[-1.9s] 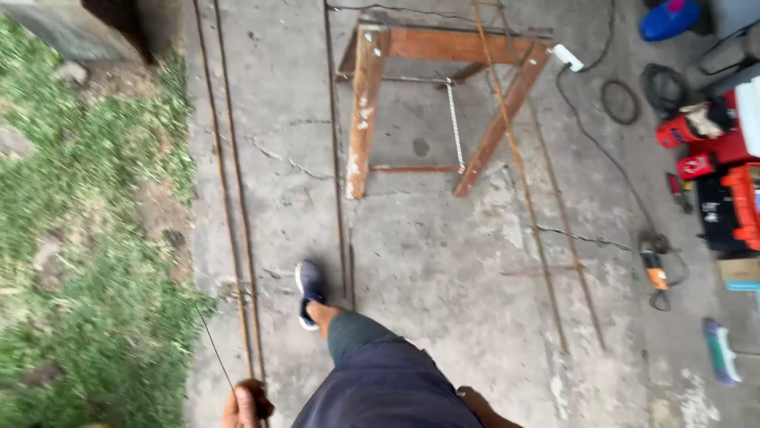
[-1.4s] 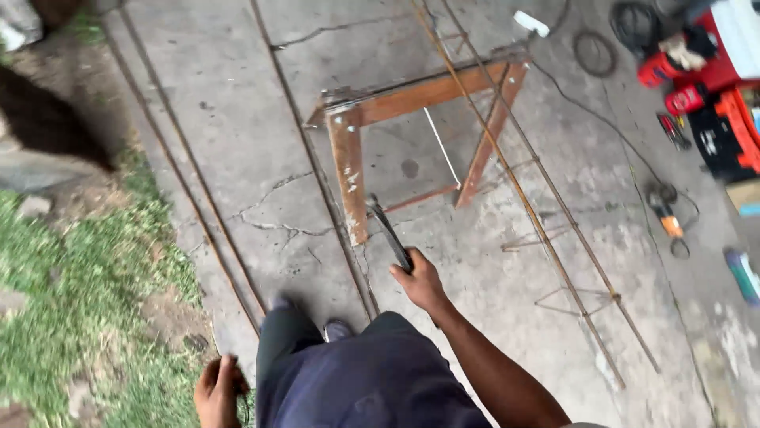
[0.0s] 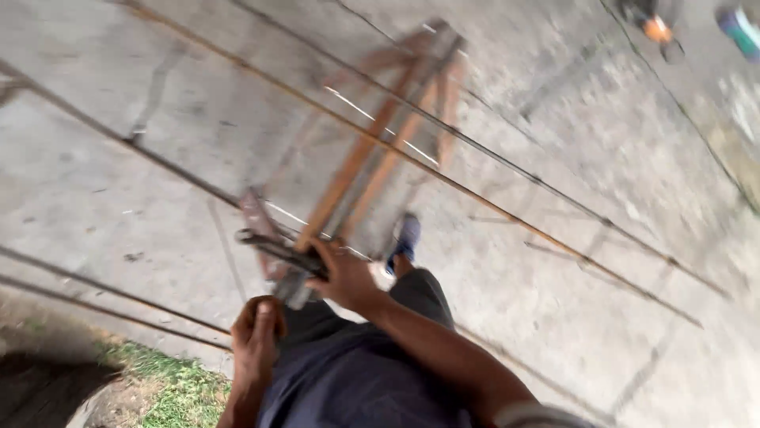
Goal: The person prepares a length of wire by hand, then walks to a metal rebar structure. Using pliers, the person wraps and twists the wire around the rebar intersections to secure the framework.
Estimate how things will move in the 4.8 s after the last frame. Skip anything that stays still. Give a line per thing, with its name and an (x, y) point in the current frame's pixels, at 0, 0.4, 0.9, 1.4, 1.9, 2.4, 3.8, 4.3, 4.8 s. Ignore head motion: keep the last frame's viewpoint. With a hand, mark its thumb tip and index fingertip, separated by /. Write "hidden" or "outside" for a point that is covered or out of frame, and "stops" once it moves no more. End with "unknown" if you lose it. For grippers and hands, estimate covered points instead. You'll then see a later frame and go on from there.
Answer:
long black steel pincer pliers: (285, 253) (279, 263) (321, 260) stops
small coil of thin tie wire: hidden hidden (379, 250) (459, 244) (416, 264) (424, 259) (410, 241) (405, 273) (407, 213)
left hand: (265, 299)/(280, 307) (318, 263)/(338, 272) (370, 235)/(361, 267) (424, 209)/(410, 185) (427, 187)/(421, 178) (418, 177)/(428, 167) (436, 173)/(423, 176) (427, 175)/(446, 147) (430, 171)/(441, 159)
right hand: (306, 283)/(309, 237) (354, 244)/(353, 229) (389, 211)/(364, 214) (471, 221)/(476, 201) (434, 232)/(414, 224) (434, 229)/(427, 217) (409, 196)/(420, 181) (413, 227)/(404, 222) (417, 189)/(406, 187)

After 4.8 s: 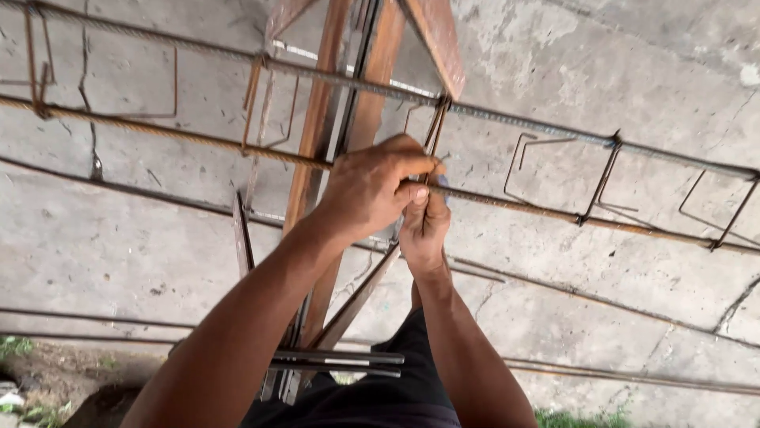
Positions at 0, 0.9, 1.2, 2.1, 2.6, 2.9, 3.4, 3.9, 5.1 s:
small coil of thin tie wire: (410, 244) (402, 251) (410, 257) (421, 236) (423, 238) (417, 235) (405, 258) (410, 252) (410, 264)
left hand: (427, 184)/(442, 158) (414, 219)/(424, 205) (405, 203)/(418, 171) (419, 177)/(421, 173) (410, 185)/(413, 180) (416, 183)/(413, 176) (428, 177)/(428, 159) (409, 224)/(434, 209) (433, 195)/(410, 193)
right hand: (421, 189)/(405, 187) (416, 195)/(410, 204) (426, 190)/(417, 207) (421, 195)/(424, 208) (425, 195)/(425, 210) (425, 194)/(423, 208) (426, 196)/(418, 212) (420, 207)/(418, 208) (413, 226)/(401, 238)

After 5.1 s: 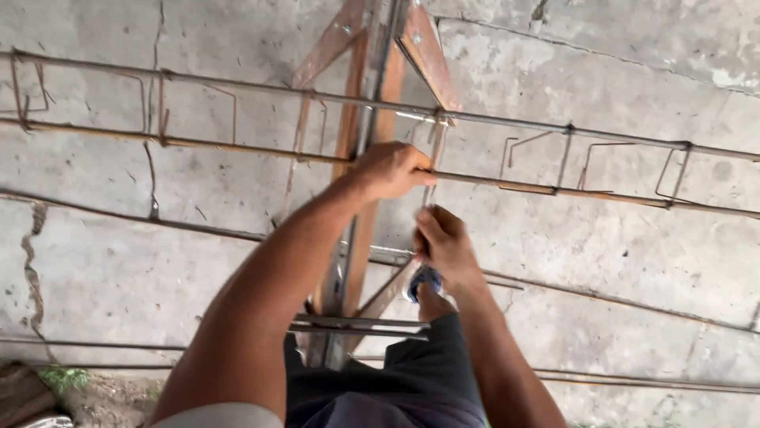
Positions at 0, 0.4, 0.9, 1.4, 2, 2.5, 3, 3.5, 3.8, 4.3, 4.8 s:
long black steel pincer pliers: (327, 323) (327, 323) (326, 330) (405, 349) (385, 293) (388, 277) (392, 271) (426, 258) (415, 263) (415, 294) (424, 274)
small coil of thin tie wire: (422, 244) (363, 242) (382, 229) (375, 235) (363, 229) (366, 223) (364, 226) (385, 240) (390, 247) (421, 249) (450, 251)
left hand: (432, 182)/(414, 184) (436, 186)/(421, 191) (409, 205)/(411, 183) (409, 208)/(423, 198) (410, 197)/(416, 192) (405, 203)/(414, 197) (404, 201)/(408, 194) (414, 206)/(430, 164) (455, 238)/(420, 210) (445, 209)/(433, 228) (459, 223)/(442, 212)
right hand: (420, 212)/(412, 224) (383, 191)/(381, 200) (324, 371)/(354, 301) (402, 354)/(394, 354) (381, 309)/(386, 282) (383, 281)/(392, 261) (384, 275)/(382, 267) (409, 278)/(413, 276) (406, 275)/(412, 276) (408, 360)/(388, 339) (411, 326)/(412, 332)

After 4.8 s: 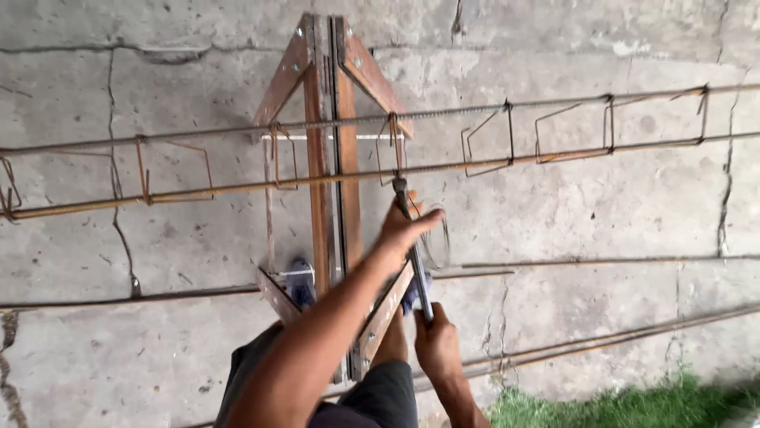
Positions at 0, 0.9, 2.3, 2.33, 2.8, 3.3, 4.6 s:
long black steel pincer pliers: (416, 258) (421, 256) (419, 255) (424, 244) (384, 335) (472, 278) (286, 297)
small coil of thin tie wire: (435, 235) (406, 227) (393, 245) (394, 249) (306, 345) (131, 426) (146, 313)
left hand: (437, 207)/(420, 203) (415, 187)/(423, 192) (416, 192)/(427, 194) (412, 187)/(422, 190) (327, 335)/(343, 315) (124, 381)/(136, 360) (159, 265)/(181, 260)
right hand: (415, 316)/(418, 322) (409, 306)/(414, 324) (395, 306)/(393, 297) (397, 305)/(400, 297) outside/(369, 380) (429, 361)/(502, 301) (151, 317)/(210, 243)

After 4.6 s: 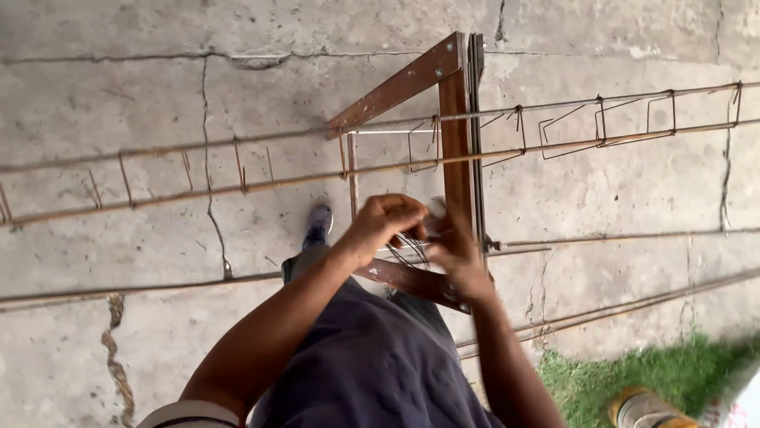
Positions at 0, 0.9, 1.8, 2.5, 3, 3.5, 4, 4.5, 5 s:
small coil of thin tie wire: (407, 246) (453, 235) (443, 228) (407, 271) (420, 216) (420, 221) (425, 224) stops
left hand: (423, 211)/(426, 210) (453, 191)/(461, 198) (456, 176)/(462, 193) (437, 172)/(441, 142) (437, 173)/(439, 149) (432, 173)/(435, 163) (432, 176)/(438, 170) (442, 180)/(439, 175) (431, 182)/(429, 169)
right hand: (423, 245)/(441, 199) (437, 236)/(447, 217) (431, 240)/(420, 219) (416, 242)/(423, 224) (429, 181)/(433, 172) (429, 176)/(430, 171) (430, 177)/(428, 173) (432, 177)/(429, 175) (428, 184)/(427, 183)

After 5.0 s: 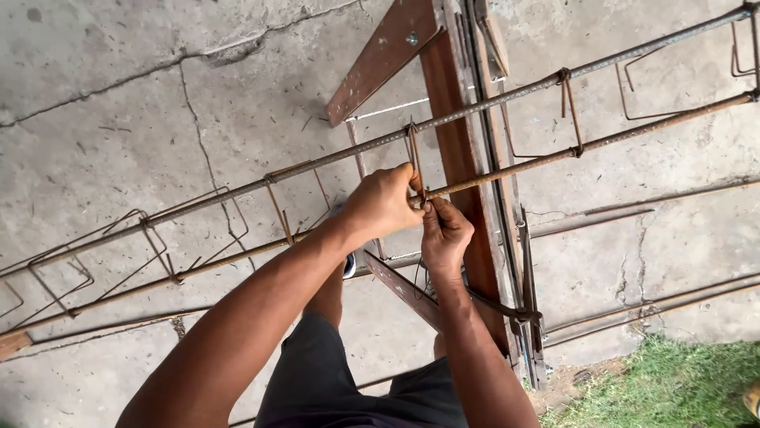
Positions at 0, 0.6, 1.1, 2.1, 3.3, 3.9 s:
left hand: (422, 214)/(417, 194) (409, 205)/(412, 189) (405, 193)/(407, 155) (420, 197)/(421, 202) (434, 197)/(428, 185) (436, 203)/(435, 199)
right hand: (428, 204)/(426, 202) (426, 208)/(424, 208) (424, 210)/(427, 210) (431, 203)/(432, 207) (432, 202)/(427, 202) (440, 241)/(435, 236)

